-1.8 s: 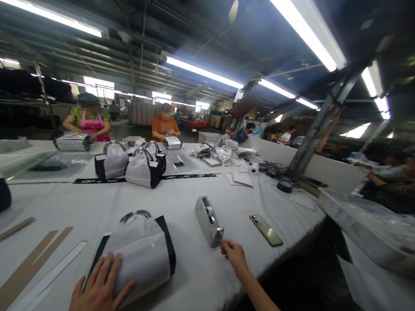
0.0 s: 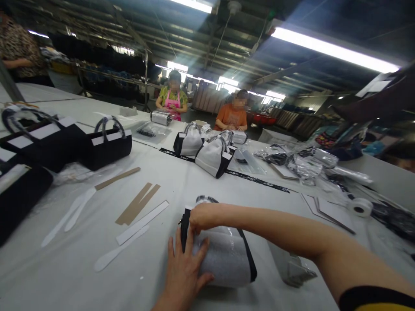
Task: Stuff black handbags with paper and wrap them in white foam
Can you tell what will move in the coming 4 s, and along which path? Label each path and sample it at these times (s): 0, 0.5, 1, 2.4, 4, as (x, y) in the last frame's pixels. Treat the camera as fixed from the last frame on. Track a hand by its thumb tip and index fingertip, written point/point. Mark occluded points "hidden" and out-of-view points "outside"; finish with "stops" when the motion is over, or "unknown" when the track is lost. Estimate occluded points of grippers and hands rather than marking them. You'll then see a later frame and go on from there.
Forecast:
foam-wrapped black handbag: (219, 249) (217, 247) (214, 241) (220, 251) (189, 173)
strip of clear tape: (211, 230) (211, 228) (207, 228) (221, 244) hidden
left hand: (204, 270)/(207, 238) (212, 271)/(209, 244) (209, 268)/(206, 243) (202, 212)/(196, 219) (173, 162)/(170, 165)
right hand: (199, 230)/(199, 231) (196, 231)/(196, 226) (192, 222)/(190, 212) (258, 254)/(242, 237) (204, 192)/(204, 184)

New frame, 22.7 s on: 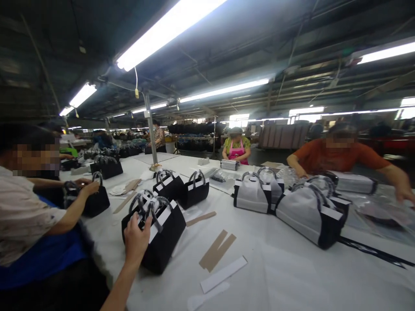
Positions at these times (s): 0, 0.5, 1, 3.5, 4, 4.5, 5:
black handbag with gray handles: (162, 235) (180, 263) outside outside outside outside outside
white foam sheet: (285, 281) (285, 281) (285, 281) (285, 281) (285, 281) (284, 278) (295, 305)

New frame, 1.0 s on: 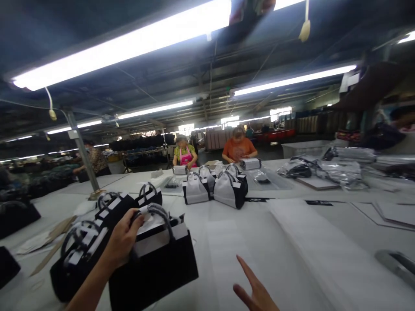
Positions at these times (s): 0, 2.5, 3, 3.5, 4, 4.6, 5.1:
black handbag with gray handles: (154, 263) (238, 260) (241, 268) (241, 264) (244, 268) (243, 259) (243, 266)
white foam sheet: (230, 251) (230, 251) (230, 251) (224, 239) (230, 252) (231, 255) (238, 259)
left hand: (144, 216)/(144, 215) (218, 239)/(217, 235) (240, 250)/(237, 248) (239, 246)/(236, 242) (234, 244)/(235, 238) (231, 238)/(235, 239) (236, 234)/(237, 234)
right hand: (236, 284)/(238, 258) (258, 248)/(256, 237) (240, 243)/(234, 238) (237, 229)/(236, 222) (245, 243)/(238, 244) (244, 234)/(238, 237) (234, 255)/(229, 244)

